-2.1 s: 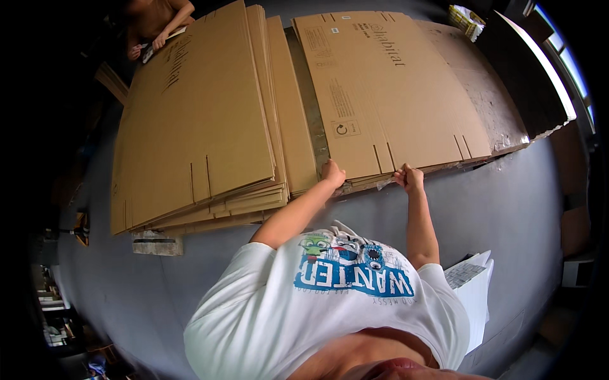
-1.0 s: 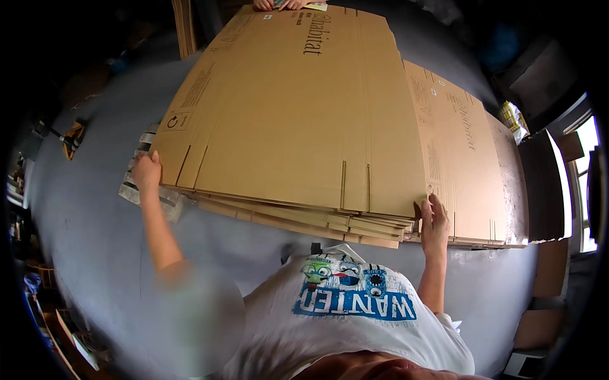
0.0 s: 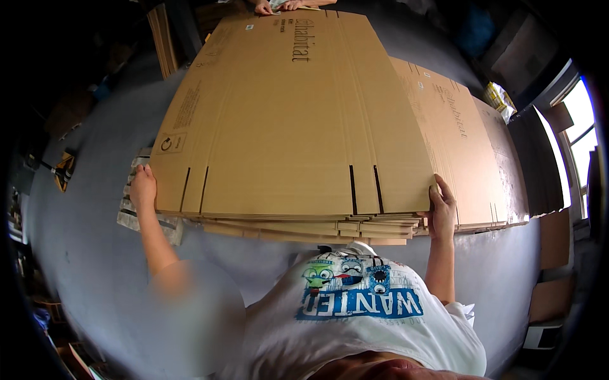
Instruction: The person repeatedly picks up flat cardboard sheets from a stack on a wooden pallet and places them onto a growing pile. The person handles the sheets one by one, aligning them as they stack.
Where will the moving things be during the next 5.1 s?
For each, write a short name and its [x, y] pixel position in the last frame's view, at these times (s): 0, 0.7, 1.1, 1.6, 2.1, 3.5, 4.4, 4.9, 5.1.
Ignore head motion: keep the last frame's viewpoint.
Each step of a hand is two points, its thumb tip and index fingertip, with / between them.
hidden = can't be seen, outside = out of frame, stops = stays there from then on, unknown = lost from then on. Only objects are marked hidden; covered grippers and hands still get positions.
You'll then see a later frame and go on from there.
flat brown cardboard sheet: [287, 114] [289, 113] [311, 115] [480, 145] [457, 160] [439, 139] stops
flat brown cardboard sheet: hidden hidden hidden [284, 103] [284, 103] [280, 117] stops
left hand: [147, 165]/[143, 169] [146, 165]/[143, 171] [158, 173]/[159, 175] [437, 180]/[416, 164] [413, 205]/[407, 193] [144, 174]/[139, 171] [144, 166]/[142, 170] stops
right hand: [435, 186]/[434, 175] [436, 187]/[432, 176] [480, 171]/[474, 160] [524, 207]/[520, 202] [460, 224]/[460, 229] [425, 189]/[432, 198] [428, 179]/[429, 178] stops

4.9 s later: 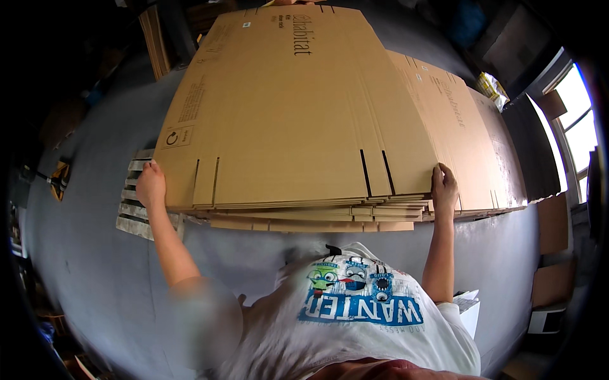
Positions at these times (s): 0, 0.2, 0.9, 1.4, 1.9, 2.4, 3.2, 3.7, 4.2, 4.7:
flat brown cardboard sheet: [290, 107] [291, 108] [291, 108] [292, 108] [327, 106] [471, 133] [456, 145] [447, 131] stops
flat brown cardboard sheet: hidden hidden hidden hidden hidden [351, 111] [351, 111] [287, 114] [274, 111] [282, 109]
left hand: [153, 161]/[152, 169] [154, 160]/[152, 169] [154, 160]/[152, 168] [155, 160]/[153, 169] [166, 166]/[167, 167] [453, 168]/[434, 156] [470, 232]/[475, 222] [166, 174]/[153, 175] [152, 173]/[149, 172] [156, 164]/[153, 173]
right hand: [438, 167]/[439, 166] [439, 167]/[440, 167] [439, 167]/[440, 166] [440, 169]/[440, 168] [500, 149]/[492, 146] [497, 181]/[490, 181] [459, 203]/[456, 212] [428, 173]/[438, 172] [443, 160]/[449, 168] [432, 161]/[433, 165]

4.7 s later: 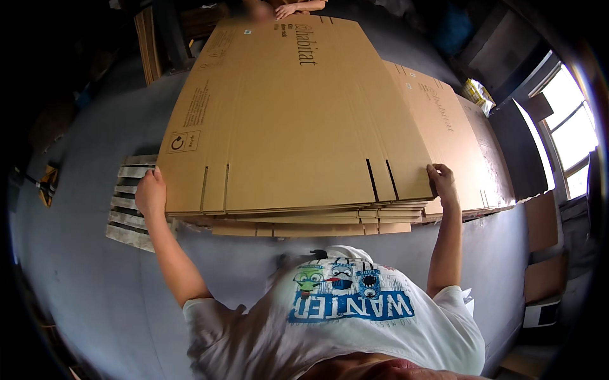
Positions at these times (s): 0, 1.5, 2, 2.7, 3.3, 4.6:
flat brown cardboard sheet: [290, 116] [453, 156] [445, 145] [437, 138] stops
flat brown cardboard sheet: hidden [291, 111] [291, 111] [290, 117] [288, 116] [400, 121]
left hand: [158, 168]/[154, 178] [449, 234]/[445, 226] [232, 161]/[221, 150] [165, 184]/[155, 181] [163, 184]/[155, 180] [313, 168]/[307, 153]
right hand: [429, 165]/[429, 169] [443, 205]/[444, 204] [447, 202]/[447, 213] [425, 172]/[436, 176] [427, 167]/[428, 169] [548, 169]/[544, 166]

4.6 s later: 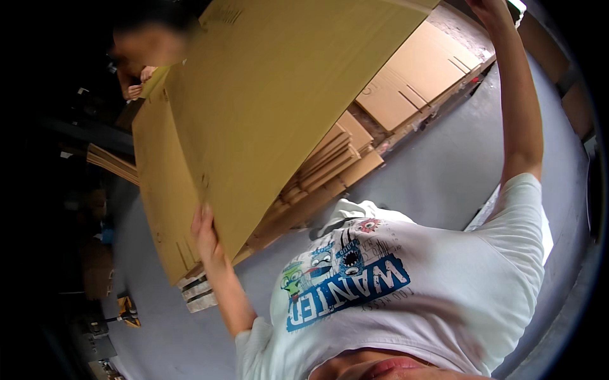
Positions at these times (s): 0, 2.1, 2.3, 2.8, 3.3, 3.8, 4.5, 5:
flat brown cardboard sheet: [271, 85] [342, 48] [342, 48] [342, 48] [342, 48] [342, 48] hidden hidden
flat brown cardboard sheet: [167, 180] [210, 154] [195, 161] [191, 166] [197, 148] [302, 42] [389, 50] [376, 43]
left hand: [208, 208]/[204, 196] [167, 273]/[161, 277] [172, 271]/[168, 273] [170, 272]/[167, 274] [153, 270]/[154, 268] [255, 142]/[249, 134] [375, 126]/[354, 122] [404, 127]/[391, 119]
right hand: outside [343, 108]/[346, 101] [316, 131]/[323, 114] [318, 120]/[311, 120] [292, 104]/[283, 108] outside [429, 93]/[432, 101] [430, 84]/[434, 98]

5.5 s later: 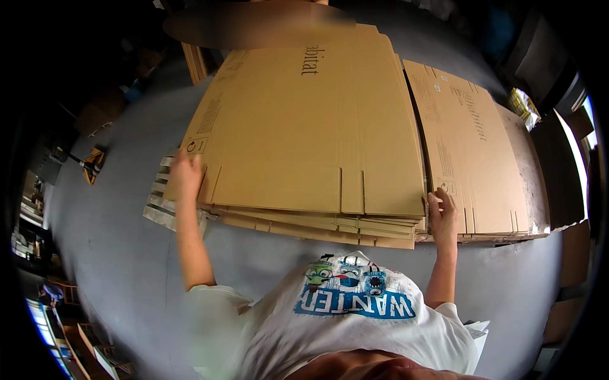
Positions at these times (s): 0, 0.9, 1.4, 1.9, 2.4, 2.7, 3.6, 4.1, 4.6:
flat brown cardboard sheet: [304, 123] [301, 122] [304, 125] [369, 106] [482, 141] [478, 162] [471, 151] stops
flat brown cardboard sheet: hidden hidden hidden [324, 119] [324, 119] [324, 119] [305, 123] [304, 123] [302, 128]
left hand: [203, 156]/[192, 149] [178, 175]/[173, 176] [178, 173]/[173, 176] [238, 159]/[242, 151] [459, 190]/[446, 175] [450, 242]/[448, 235] [184, 171]/[174, 172] [183, 164]/[177, 171] [180, 160]/[179, 168]
right hand: [435, 197]/[440, 192] [426, 183]/[427, 179] [430, 181]/[424, 177] [569, 167]/[561, 163] [495, 218]/[492, 216] [466, 224]/[466, 220] [460, 208]/[458, 211] [431, 183]/[434, 189] [425, 180]/[428, 186]

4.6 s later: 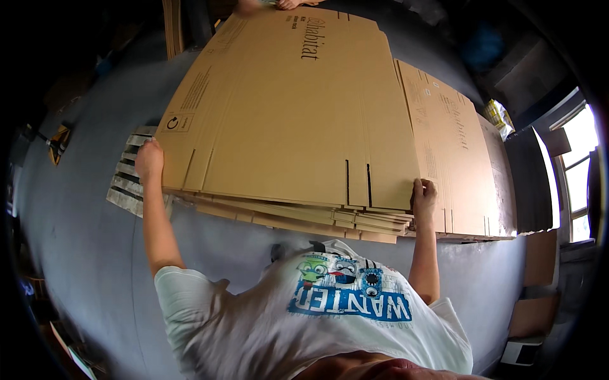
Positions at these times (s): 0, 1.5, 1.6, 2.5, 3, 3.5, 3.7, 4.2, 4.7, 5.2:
flat brown cardboard sheet: [290, 112] [290, 108] [291, 108] [304, 108] [450, 142] [476, 180] [464, 172] [456, 167] [451, 154] [451, 154]
flat brown cardboard sheet: hidden hidden hidden hidden [337, 108] [337, 108] [337, 108] [337, 108] [295, 108] [292, 109]
left hand: [154, 138]/[152, 148] [153, 139]/[151, 146] [153, 139]/[151, 146] [146, 137]/[143, 142] [358, 155]/[356, 153] [436, 201]/[431, 199] [450, 229]/[449, 226] [309, 145]/[304, 133] [162, 155]/[147, 159] [152, 150]/[143, 155]
right hand: [417, 178]/[418, 184] [418, 179]/[419, 183] [418, 179]/[418, 183] [422, 175]/[418, 175] [559, 220]/[552, 216] [459, 215]/[453, 217] [445, 223]/[440, 224] [441, 218]/[437, 221] [437, 213]/[437, 213] [417, 193]/[424, 194]

